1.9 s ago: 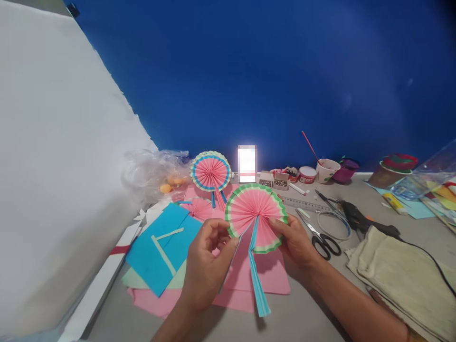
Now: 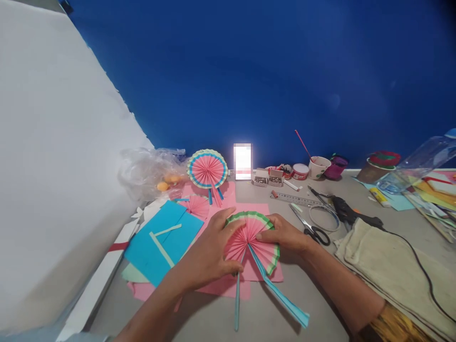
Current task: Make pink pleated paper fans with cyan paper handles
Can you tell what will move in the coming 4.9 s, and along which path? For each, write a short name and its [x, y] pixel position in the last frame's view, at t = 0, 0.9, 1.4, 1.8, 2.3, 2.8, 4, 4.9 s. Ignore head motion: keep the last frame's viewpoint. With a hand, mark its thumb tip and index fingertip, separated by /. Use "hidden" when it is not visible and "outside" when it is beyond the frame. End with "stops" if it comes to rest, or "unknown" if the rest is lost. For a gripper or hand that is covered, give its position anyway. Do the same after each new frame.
pink pleated fan with green rim and cyan handles: [249, 244] [249, 241] [246, 241] [244, 234] [235, 228] [150, 221] [153, 227] [153, 227]
pink paper sheet: [254, 258] [254, 258] [254, 258] [254, 258] [254, 258] [254, 258] [256, 247] [259, 259]
left hand: [244, 267]/[248, 221] [237, 248]/[231, 219] [239, 248]/[237, 234] [222, 235]/[220, 227] [222, 237]/[220, 232] [131, 229]/[124, 229] [232, 255]/[236, 256] [232, 278]/[244, 279]
right hand: [257, 239]/[250, 235] [258, 235]/[251, 231] [258, 232]/[251, 231] [256, 219]/[255, 225] [258, 213]/[257, 224] [263, 218]/[262, 212] [267, 252]/[260, 239] [285, 267]/[276, 271]

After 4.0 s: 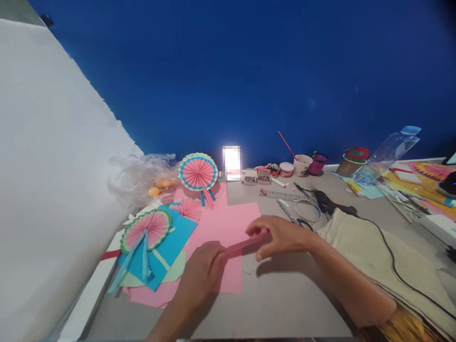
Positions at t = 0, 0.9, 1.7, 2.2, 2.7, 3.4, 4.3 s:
pink paper sheet: [239, 237] [240, 247] [243, 250] [242, 249] [242, 244] [236, 258] [232, 257]
left hand: [224, 251]/[228, 252] [224, 272]/[235, 272] [233, 280]/[237, 274] [247, 275]/[252, 277] [249, 264]/[256, 263] [238, 227]/[238, 233] unknown
right hand: [256, 245]/[249, 234] [272, 258]/[264, 261] [272, 269]/[266, 272] [274, 273]/[267, 275] unknown

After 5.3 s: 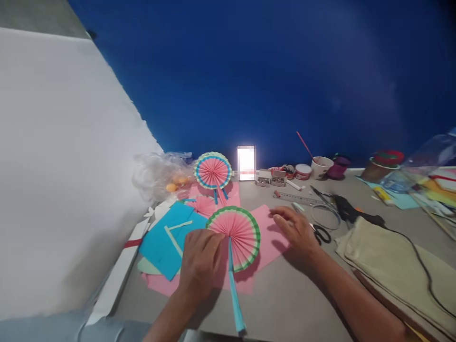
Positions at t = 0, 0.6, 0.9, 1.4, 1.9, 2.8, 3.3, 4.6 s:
pink pleated fan with green rim and cyan handles: [234, 237] [251, 262] [253, 259] [254, 254] [252, 241] [261, 244] [266, 239] [259, 228]
left hand: [220, 241]/[225, 240] [251, 229]/[254, 228] [250, 229]/[248, 232] [242, 229]/[245, 226] [234, 225]/[235, 229] [258, 243]/[264, 214] [256, 241]/[259, 233] [246, 224]/[251, 230]
right hand: [275, 216]/[270, 213] [260, 237]/[263, 239] [263, 235]/[266, 238] [264, 230]/[269, 232] [268, 222]/[273, 226] [268, 223]/[274, 227] [274, 216]/[277, 221] [278, 212]/[275, 223]

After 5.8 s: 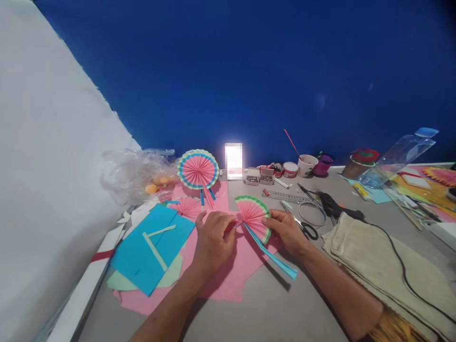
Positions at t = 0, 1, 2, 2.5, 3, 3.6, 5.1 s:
pink pleated fan with green rim and cyan handles: [249, 220] [246, 230] [245, 231] [243, 248] [243, 243] [243, 240] [248, 251]
left hand: [231, 226]/[237, 223] [239, 230]/[244, 229] [230, 220]/[223, 204] [229, 222]/[226, 230] [227, 219]/[224, 226] [225, 218]/[223, 225] [243, 234]/[240, 224]
right hand: [261, 219]/[266, 227] [261, 222]/[262, 229] [262, 223]/[263, 229] [257, 235]/[261, 241] [259, 231]/[264, 237] [258, 228]/[266, 236] [257, 228]/[251, 221]

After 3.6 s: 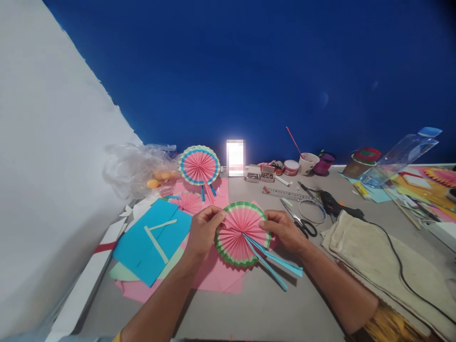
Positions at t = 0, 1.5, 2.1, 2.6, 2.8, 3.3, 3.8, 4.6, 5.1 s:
pink pleated fan with green rim and cyan handles: [243, 235] [248, 246] [254, 232] [256, 232] [256, 235] [247, 234] [243, 235] [238, 251] [238, 250]
left hand: [226, 213]/[224, 220] [243, 229]/[240, 220] [254, 246]/[246, 220] [239, 242]/[248, 221] [240, 230]/[245, 230] [243, 228]/[245, 233] [227, 242]/[233, 236] [218, 271]/[219, 264] [216, 270]/[217, 260]
right hand: [258, 224]/[266, 231] [257, 224]/[251, 217] [261, 213]/[263, 214] [260, 214]/[261, 214] [258, 217]/[258, 216] [243, 244]/[241, 221] [259, 225]/[252, 227] [255, 234]/[249, 238] [255, 234]/[250, 239]

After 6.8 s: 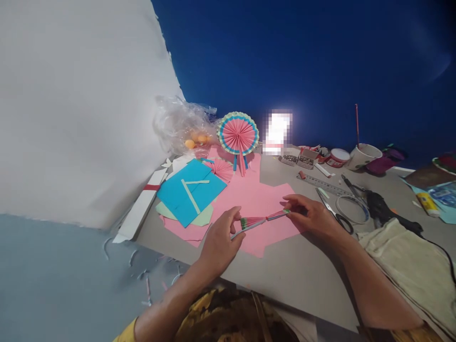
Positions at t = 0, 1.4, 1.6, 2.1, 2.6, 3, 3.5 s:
pink pleated fan with green rim and cyan handles: [264, 220] [276, 215] [273, 215] [269, 217] stops
left hand: [240, 234]/[240, 208] [272, 242]/[276, 210] [263, 224]/[265, 219] [248, 219]/[253, 210] [243, 223]/[246, 201] stops
right hand: [290, 213]/[282, 200] [290, 211]/[286, 212] stops

